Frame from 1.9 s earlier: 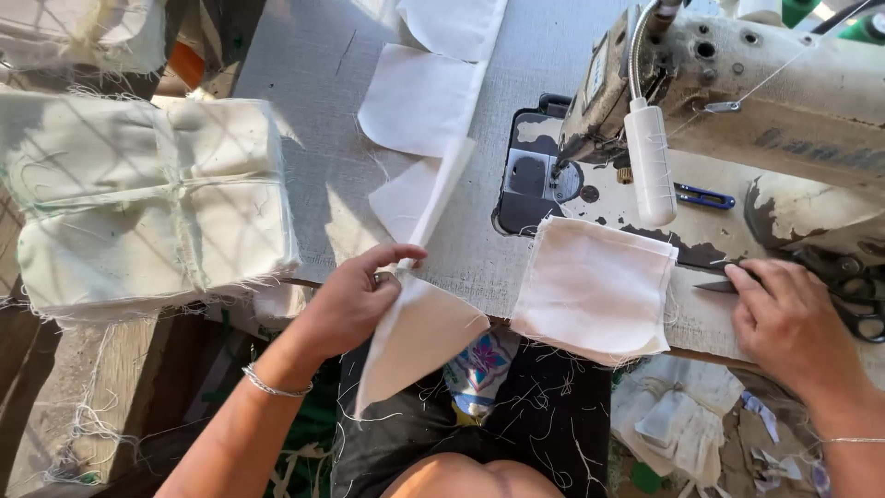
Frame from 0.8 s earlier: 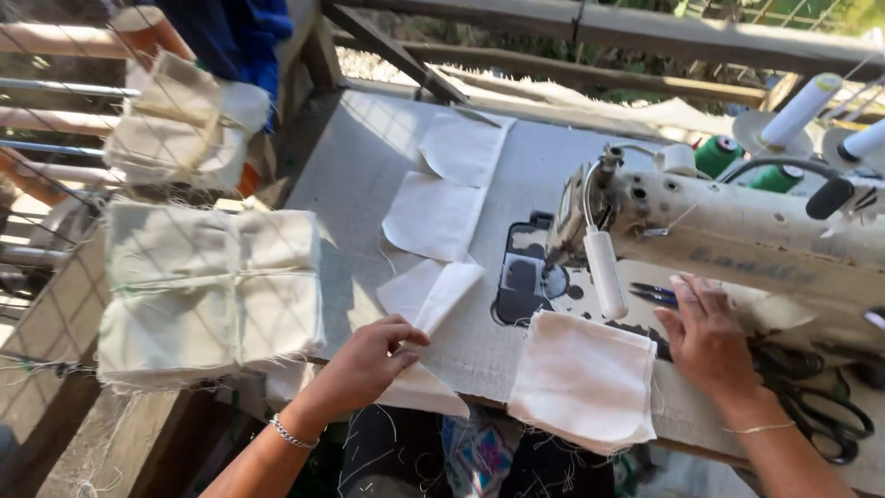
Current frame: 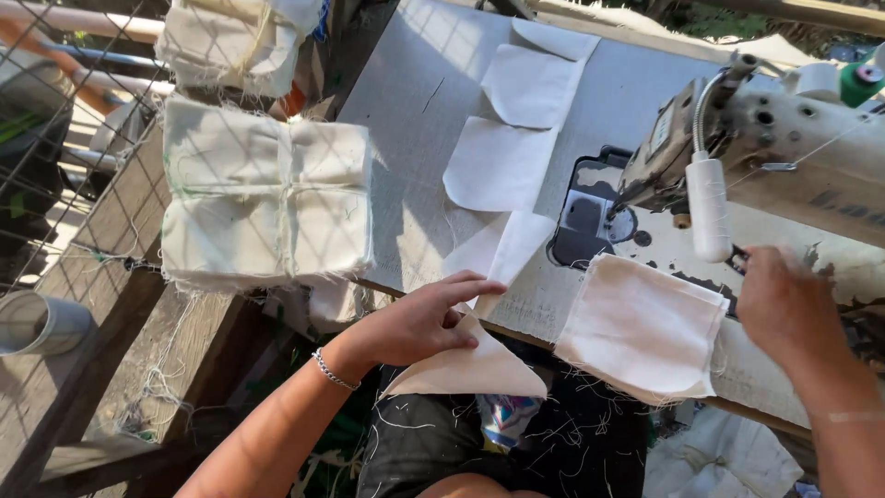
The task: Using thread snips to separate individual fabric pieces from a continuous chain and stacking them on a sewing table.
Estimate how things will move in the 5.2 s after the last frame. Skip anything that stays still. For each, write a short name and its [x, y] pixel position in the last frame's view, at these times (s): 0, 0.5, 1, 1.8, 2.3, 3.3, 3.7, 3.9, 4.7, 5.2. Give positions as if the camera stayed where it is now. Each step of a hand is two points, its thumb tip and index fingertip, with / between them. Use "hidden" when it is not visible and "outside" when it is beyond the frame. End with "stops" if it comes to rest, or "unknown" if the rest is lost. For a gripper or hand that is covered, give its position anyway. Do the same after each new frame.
blue and black thread snips: [738, 259] [495, 336] [505, 323] [421, 429] [459, 432] [522, 448] [542, 466] [610, 482] [764, 307] [751, 308]
chain of white fabric pieces: [509, 152] [514, 165] [513, 175] [475, 235] [485, 208] stops
white fabric pocket piece: [470, 367] [453, 388] [405, 462] outside outside [391, 434] [507, 411] [525, 470] hidden hidden
white fabric pocket piece: [498, 249] [510, 263] [449, 351] [402, 477] [423, 472] [496, 374] [517, 492] outside [647, 333] [646, 322]
white fabric pocket piece: [495, 166] [495, 166] [458, 248] [419, 340] [452, 329] stops
white fabric pocket piece: [530, 87] [530, 87] [505, 158] [467, 236] stops
white fabric pocket piece: [556, 40] [556, 40] [533, 90] [500, 160] [508, 148] stops
left hand: [476, 343]/[508, 290] [482, 365]/[512, 296] [391, 453]/[447, 403] outside outside [406, 388]/[401, 365] [499, 448]/[534, 389] [541, 442]/[536, 439] [612, 272]/[619, 266] [598, 252]/[602, 237]
right hand: [756, 267]/[751, 263] [510, 344]/[511, 323] [521, 335]/[525, 320] [446, 435]/[443, 419] [470, 439]/[468, 421] [494, 431]/[500, 417] [510, 462]/[517, 464] [556, 480]/[561, 479] [717, 313]/[716, 320] [706, 311]/[715, 323]

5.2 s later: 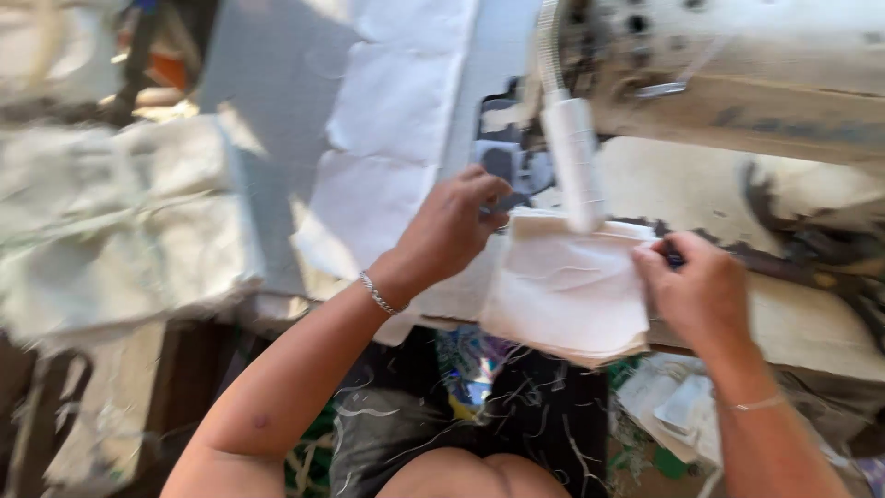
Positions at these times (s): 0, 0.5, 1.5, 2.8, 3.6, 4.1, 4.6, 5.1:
blue and black thread snips: [669, 253] [455, 359] [383, 407] [371, 407] [433, 417] [468, 456] [598, 436] [602, 436]
chain of white fabric pieces: [391, 131] [389, 149] [363, 211] [353, 230] [356, 188] stops
white fabric pocket piece: [394, 328] [401, 303] [391, 458] outside [377, 494] [405, 452] [484, 427] [497, 424]
white fabric pocket piece: [366, 214] [366, 214] [329, 331] [311, 479] [378, 344] [389, 415] [484, 410] [503, 396]
white fabric pocket piece: [397, 104] [397, 104] [356, 208] [330, 328] [333, 300] stops
white fabric pocket piece: [415, 21] [415, 21] [384, 109] [347, 203] [352, 187] stops
white fabric pocket piece: hidden hidden hidden [387, 121] [385, 81] stops
left hand: [506, 215]/[510, 197] [413, 321]/[401, 287] [346, 450]/[376, 383] outside [335, 496]/outside [372, 443]/[376, 457] [410, 411]/[437, 412] [443, 386]/[447, 392]
right hand: [637, 254]/[648, 264] [433, 362]/[462, 316] [380, 414]/[385, 397] [385, 407]/[377, 397] [404, 402]/[400, 387] [424, 457]/[409, 437] [552, 431]/[540, 425] [543, 455]/[543, 411]

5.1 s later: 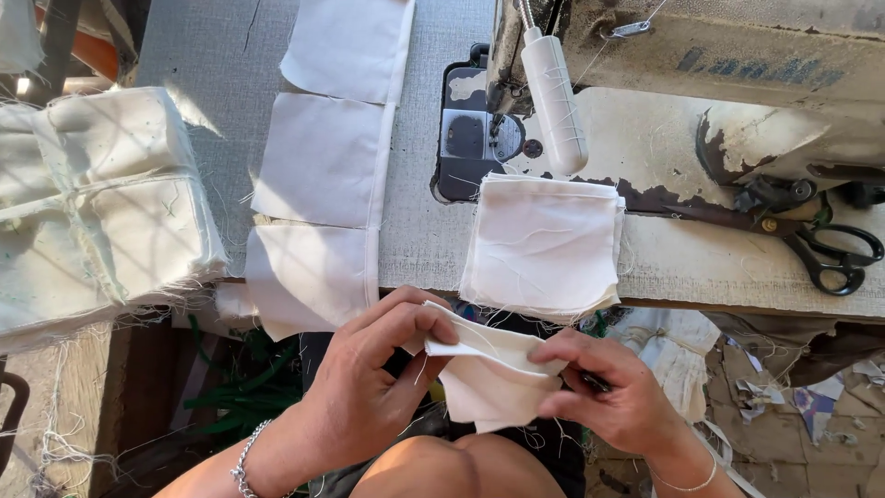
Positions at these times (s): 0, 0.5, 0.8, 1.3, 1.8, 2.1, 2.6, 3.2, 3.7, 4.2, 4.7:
blue and black thread snips: [592, 380] [705, 272] [620, 188] [639, 249] [390, 384] [376, 413] [360, 422] [370, 370] [372, 366] [394, 428] [394, 423]
chain of white fabric pieces: [326, 160] [326, 160] [326, 160] [326, 160] [320, 182] [312, 209] [320, 215] [306, 231] [310, 229] [284, 223] [284, 223]
white fabric pocket piece: [491, 380] [564, 329] [543, 247] [544, 236] stops
white fabric pocket piece: [311, 277] [311, 277] [311, 277] [290, 267] [365, 474] [351, 495] outside outside outside outside outside
white fabric pocket piece: [324, 160] [324, 160] [324, 160] [324, 160] [317, 300] [307, 318] [316, 325] [281, 443] [282, 456] [285, 477] [290, 461]
white fabric pocket piece: [348, 48] [348, 48] [348, 48] [348, 48] [330, 174] [335, 192] [341, 195] [315, 280] [324, 273] [314, 275] [314, 275]
white fabric pocket piece: hidden hidden hidden hidden [379, 71] [384, 88] [388, 88] [369, 148] [369, 145] [357, 146] [357, 146]
white fabric pocket piece: hidden hidden hidden hidden hidden hidden hidden [373, 70] [369, 59] [364, 47] [364, 47]
left hand: [438, 343]/[445, 346] [480, 248]/[475, 247] [485, 194]/[496, 175] [399, 270]/[361, 234] [333, 436]/[344, 381] [324, 455]/[354, 395] [331, 475]/[365, 389] outside/[320, 485] outside outside outside
right hand: [537, 406]/[534, 365] [646, 271]/[643, 257] [592, 197]/[602, 190] [591, 260]/[613, 220] [393, 393]/[391, 374] [387, 421]/[381, 406] [373, 429]/[369, 413] [378, 376]/[376, 360] [379, 384]/[374, 369] [356, 443]/[357, 442] [351, 439]/[371, 458]

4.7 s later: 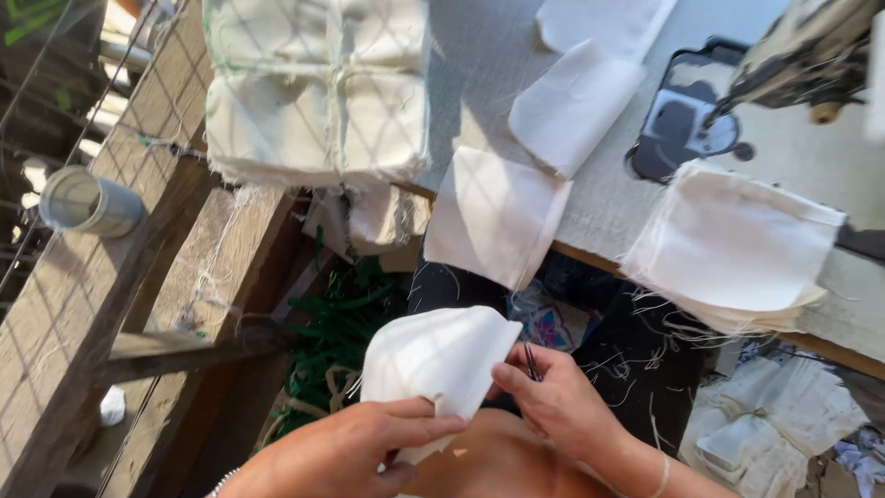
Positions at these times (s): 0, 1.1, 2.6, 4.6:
blue and black thread snips: [531, 365] [594, 339] [862, 225] hidden
chain of white fabric pieces: [560, 127] [560, 127] [560, 127] [508, 64]
white fabric pocket piece: [422, 445] [556, 364] hidden hidden
white fabric pocket piece: [436, 360] [541, 310] [694, 271] hidden
white fabric pocket piece: [495, 217] [495, 217] [495, 217] [504, 175]
left hand: [417, 464]/[472, 428] [570, 327]/[558, 325] [759, 202]/[770, 198] [506, 277]/[519, 254]
right hand: [491, 363]/[497, 389] [568, 325]/[555, 319] [822, 221]/[826, 207] unknown

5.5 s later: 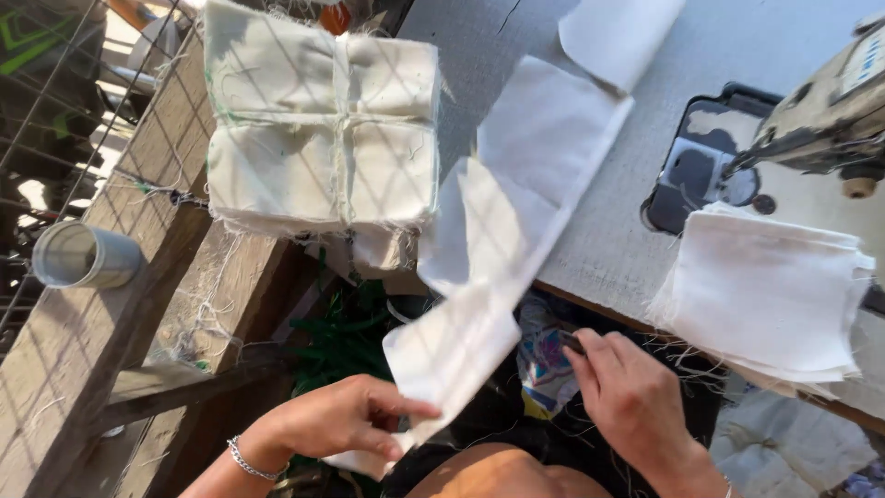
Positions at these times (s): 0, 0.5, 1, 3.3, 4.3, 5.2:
blue and black thread snips: [571, 342] [475, 366] [471, 386] hidden outside outside
chain of white fabric pieces: [542, 152] [532, 176] [525, 193] [595, 99] stops
white fabric pocket piece: [366, 459] outside outside hidden outside outside
white fabric pocket piece: [449, 353] [420, 413] [428, 435] [457, 326] [658, 436] [839, 376]
white fabric pocket piece: [484, 235] [470, 273] [467, 292] hidden [631, 372] [631, 372]
white fabric pocket piece: [550, 127] [538, 162] [530, 178] [514, 207] stops
left hand: [402, 453]/[439, 416] outside/[410, 459] outside/[421, 490] [509, 475]/[519, 468] [677, 450]/[662, 453] [805, 381]/[800, 346]
right hand: [563, 356]/[574, 338] [482, 373]/[485, 362] [479, 395]/[481, 378] [541, 357]/[524, 343] outside/[650, 495] outside

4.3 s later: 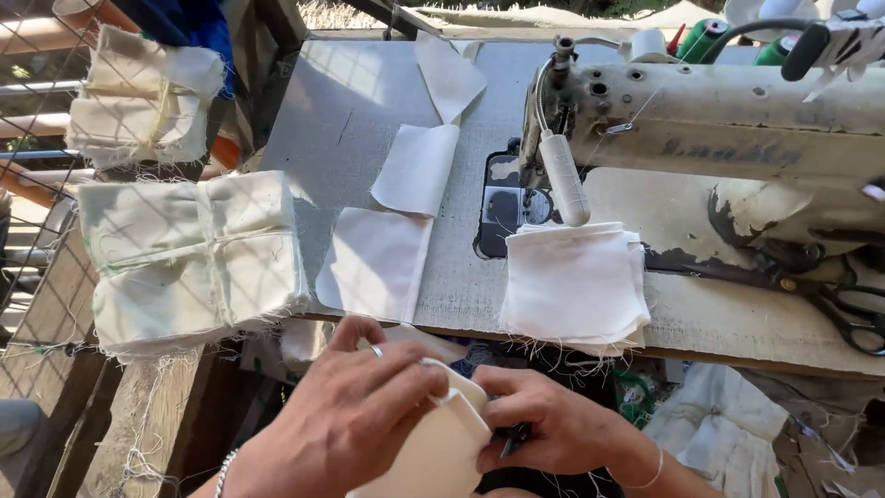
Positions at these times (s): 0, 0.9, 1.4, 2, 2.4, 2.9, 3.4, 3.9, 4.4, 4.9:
blue and black thread snips: [513, 439] [695, 305] [691, 405] [793, 396] [789, 307] [632, 225] [655, 241] [502, 399] [411, 414] [404, 427]
chain of white fabric pieces: [413, 173] [413, 173] [413, 173] [413, 173] [413, 173] [413, 173] [410, 175] [391, 201] [393, 237] [399, 240]
white fabric pocket piece: [429, 450] [610, 344] [616, 356] [671, 363] [630, 334] [574, 279] stops
white fabric pocket piece: [463, 391] [576, 310] [608, 321] [632, 314] [638, 250] hidden hidden hidden hidden hidden
white fabric pocket piece: [422, 342] [422, 342] [422, 342] [422, 342] [422, 342] [422, 342] [401, 348] [341, 394] [319, 441] [339, 447]
white fabric pocket piece: [376, 263] [376, 263] [376, 263] [376, 263] [376, 263] [376, 263] [376, 263] [341, 295] [352, 339] [368, 344]
left hand: [440, 387]/[435, 394] [541, 319]/[528, 297] [605, 369]/[587, 319] [597, 396]/[566, 295] [573, 332]/[545, 283] [541, 312]/[513, 254] [433, 341]/[387, 323] [334, 385]/[331, 387] [377, 435]/[367, 408] [398, 454]/[401, 403]
right hand: [474, 459]/[479, 442] [645, 314]/[646, 293] [660, 382]/[660, 374] [714, 363]/[722, 344] [717, 292]/[731, 287] [619, 243]/[618, 234] [620, 251]/[642, 223] [471, 410]/[470, 375] [408, 420]/[410, 407] [417, 423]/[407, 422]

